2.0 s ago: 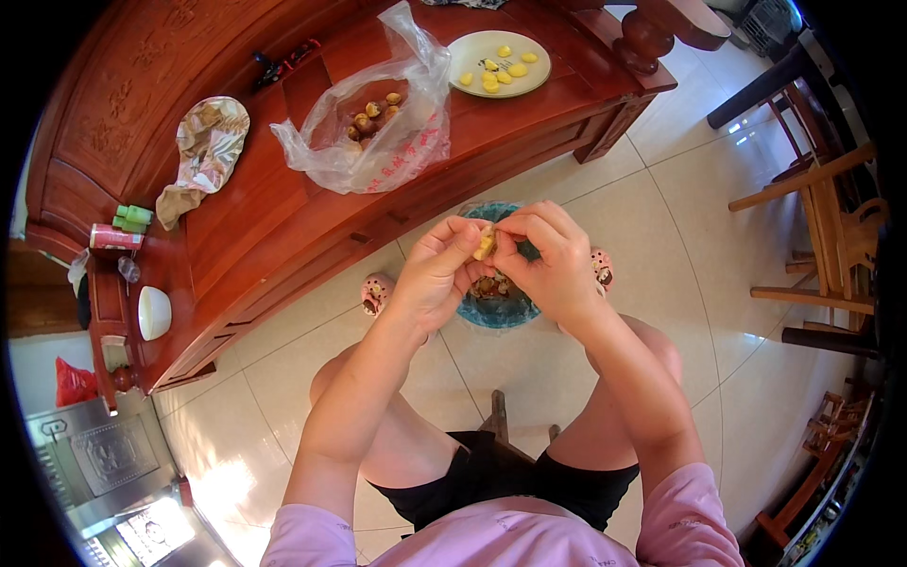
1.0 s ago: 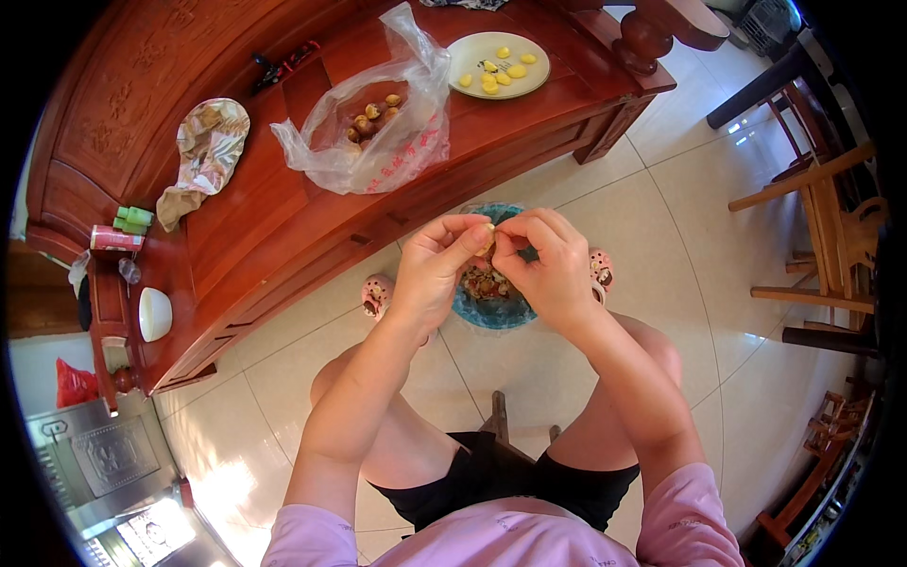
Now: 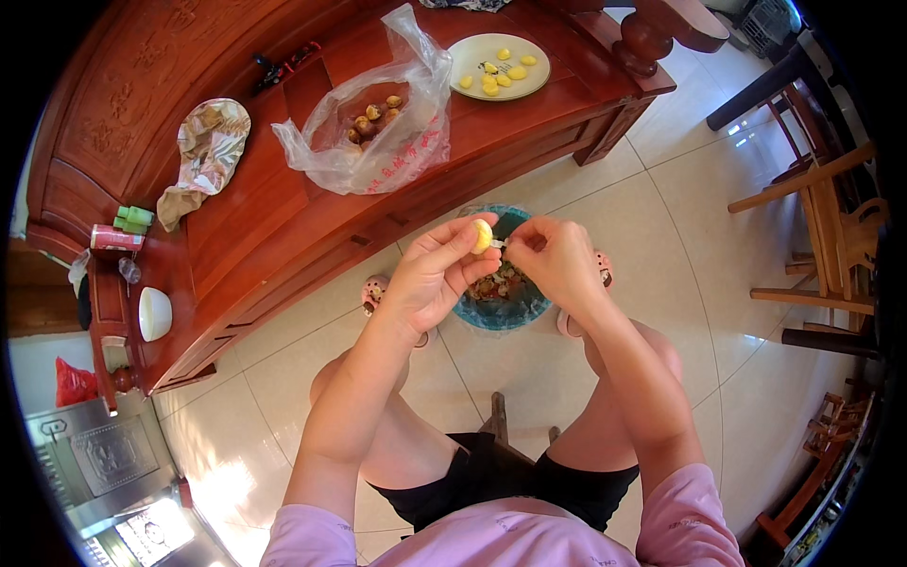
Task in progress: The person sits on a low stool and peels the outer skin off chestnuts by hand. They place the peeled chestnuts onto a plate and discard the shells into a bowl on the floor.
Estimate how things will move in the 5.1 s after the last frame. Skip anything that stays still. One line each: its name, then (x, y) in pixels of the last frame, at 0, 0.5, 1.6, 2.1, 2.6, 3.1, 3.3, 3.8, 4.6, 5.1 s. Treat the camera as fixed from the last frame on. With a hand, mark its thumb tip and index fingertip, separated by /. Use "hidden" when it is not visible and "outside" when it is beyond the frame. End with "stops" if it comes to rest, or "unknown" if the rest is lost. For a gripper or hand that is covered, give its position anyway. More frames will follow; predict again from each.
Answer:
left hand: (462, 223)/(489, 217) (458, 221)/(484, 209) (466, 226)/(479, 213) (475, 229)/(487, 214) (468, 227)/(482, 215) (482, 245)/(479, 197) (483, 248)/(483, 199) (466, 227)/(475, 195) (474, 236)/(467, 191) (486, 244)/(475, 200)
right hand: (514, 246)/(521, 246) (518, 254)/(521, 252) (502, 242)/(504, 231) (506, 237)/(513, 229) (505, 224)/(501, 226) (518, 210)/(516, 216) (525, 203)/(525, 211) (534, 204)/(536, 212) (503, 231)/(501, 221) (506, 234)/(504, 226)

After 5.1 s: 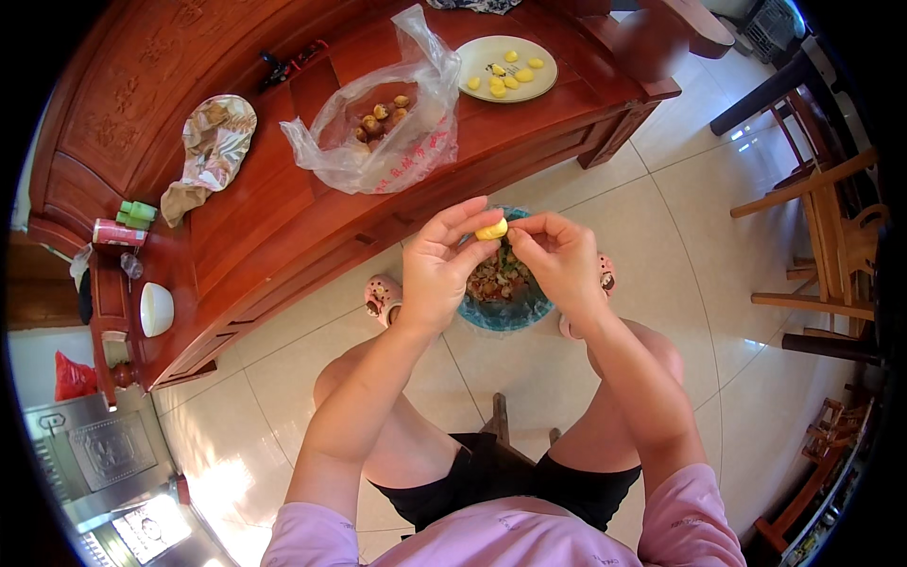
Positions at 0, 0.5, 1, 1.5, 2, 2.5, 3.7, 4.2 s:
yellow peeled chestnut: (492, 228) (493, 229) (489, 226) (480, 226) (467, 220) (496, 238) (511, 88) (511, 88)
left hand: (493, 245)/(483, 201) (496, 246)/(486, 203) (470, 226)/(476, 197) (459, 220)/(480, 207) (446, 213)/(468, 207) (472, 219)/(485, 232) (505, 224)/(523, 234) (496, 221)/(509, 229)
right hand: (513, 235)/(510, 227) (512, 240)/(512, 234) (513, 236)/(510, 235) (514, 243)/(512, 244) (524, 257)/(528, 253) (506, 236)/(498, 225) (407, 117)/(408, 114) (419, 107)/(417, 103)

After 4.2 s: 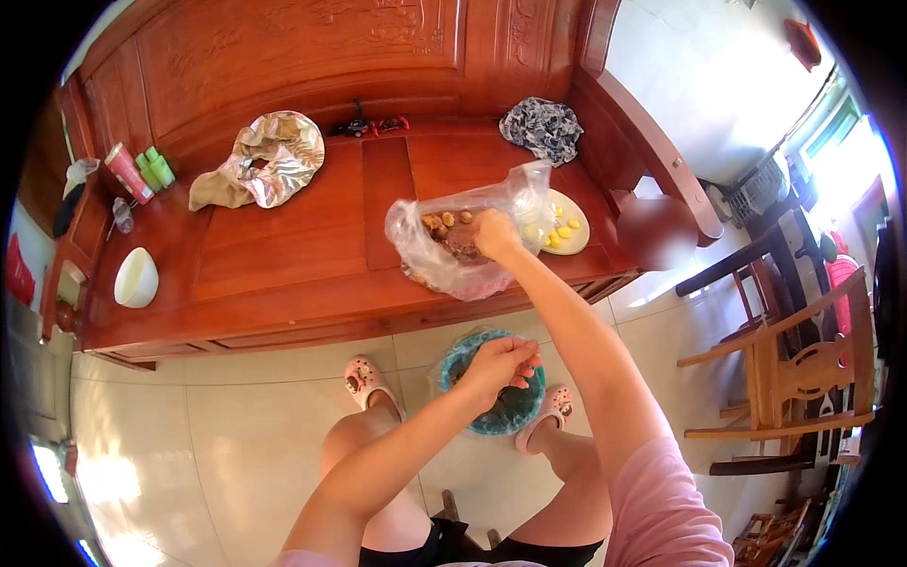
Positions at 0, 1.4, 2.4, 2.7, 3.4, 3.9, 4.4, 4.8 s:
left hand: (535, 345)/(539, 353) (515, 371)/(519, 352) (525, 358)/(535, 346) (526, 365)/(529, 343) (519, 379)/(531, 352) (520, 382)/(536, 352) (513, 384)/(536, 358) (514, 381)/(535, 360)
right hand: (478, 228)/(476, 222) (531, 379)/(533, 364) (534, 373)/(530, 370) (546, 352)/(526, 363) (538, 367)/(520, 361) (533, 370)/(516, 365) (529, 373)/(519, 372) (528, 375)/(524, 371)

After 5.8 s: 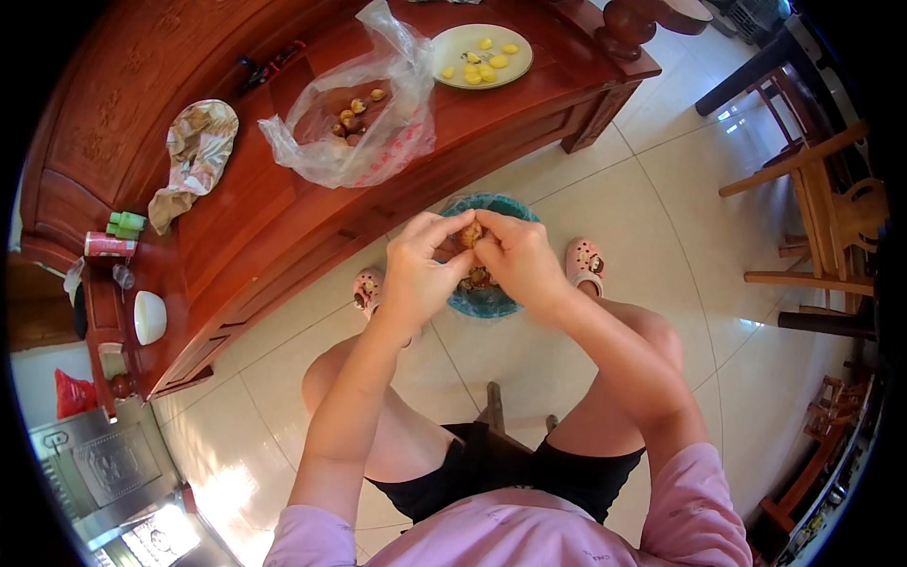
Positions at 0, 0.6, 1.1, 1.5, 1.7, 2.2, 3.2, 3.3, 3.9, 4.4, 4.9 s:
chestnut with brown skin: (472, 234) (470, 222) (473, 235) (471, 229) (468, 224) (427, 196) (473, 235) (472, 234) (472, 228) (477, 223) (469, 219)
left hand: (472, 254)/(473, 211) (478, 245)/(471, 200) (479, 251)/(476, 217) (481, 250)/(478, 212) (467, 236)/(477, 209) (405, 193)/(419, 177) (465, 249)/(473, 215) (462, 251)/(475, 214) (467, 238)/(475, 207) (470, 228)/(474, 200) (467, 223)/(470, 194)
right hand: (485, 236)/(475, 222) (493, 229)/(479, 225) (487, 241)/(483, 242) (500, 236)/(483, 238) (499, 230)/(477, 233) (497, 220)/(472, 217) (476, 239)/(472, 234) (475, 240)/(477, 237) (482, 224)/(466, 214) (491, 214)/(468, 206) (494, 253)/(480, 250)

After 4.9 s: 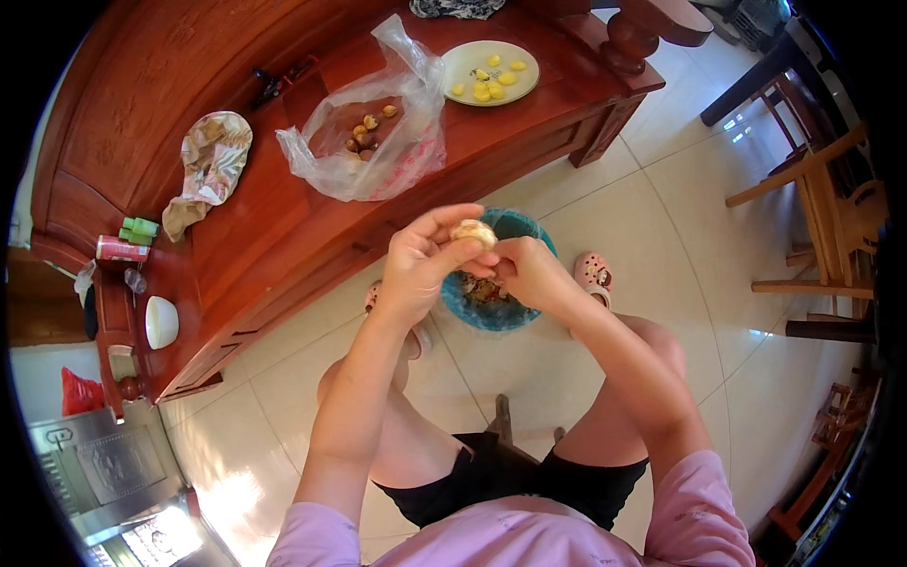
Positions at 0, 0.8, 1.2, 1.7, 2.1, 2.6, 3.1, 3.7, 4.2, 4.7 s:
chestnut with brown skin: (475, 235) (476, 234) (481, 238) (478, 250) (474, 257) (455, 238) (476, 231) (477, 248) (465, 236) (459, 232)
left hand: (472, 239)/(475, 210) (467, 230)/(479, 212) (476, 231)/(493, 215) (480, 233)/(492, 220) (477, 251)/(485, 218) (431, 220)/(470, 222) (457, 217)/(477, 213) (456, 222)/(487, 231) (438, 216)/(473, 210) (436, 219)/(454, 219)
right hand: (500, 268)/(486, 265) (487, 240)/(477, 227) (490, 250)/(482, 251) (491, 252)/(498, 248) (493, 239)/(493, 237) (499, 263)/(504, 259) (476, 250)/(485, 239) (497, 232)/(500, 237) (502, 271)/(497, 266) (495, 247)/(483, 242)

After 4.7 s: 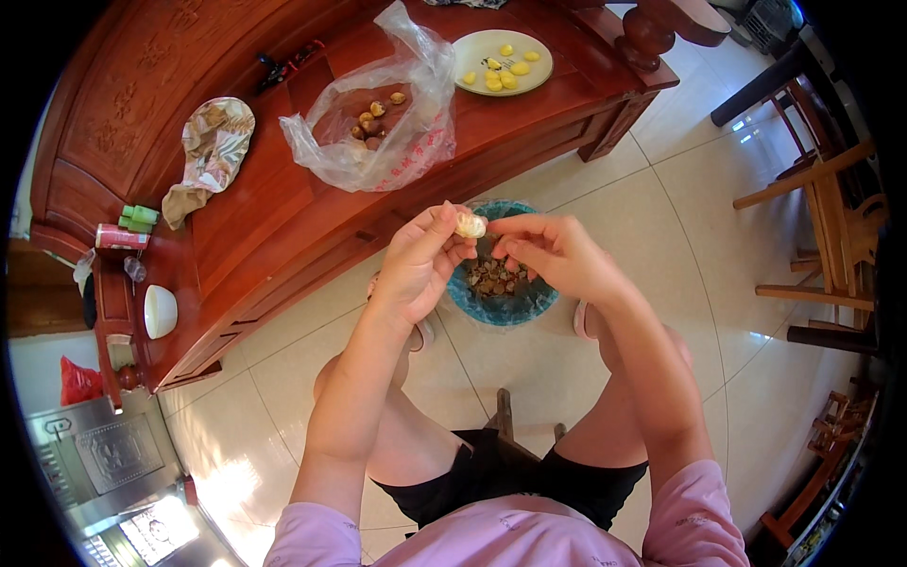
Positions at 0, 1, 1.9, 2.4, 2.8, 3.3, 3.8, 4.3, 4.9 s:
left hand: (446, 212)/(465, 212) (476, 234)/(482, 208) (477, 233)/(483, 207) (484, 242)/(486, 211) (475, 236)/(480, 206) (480, 249)/(480, 212) (483, 246)/(491, 219) (488, 249)/(491, 211) (474, 229)/(478, 196)
right hand: (507, 243)/(494, 236) (513, 226)/(505, 226) (511, 226)/(502, 227) (513, 223)/(508, 225) (512, 239)/(523, 241) (502, 237)/(498, 228) (503, 244)/(505, 236) (516, 235)/(519, 233) (511, 240)/(515, 239)

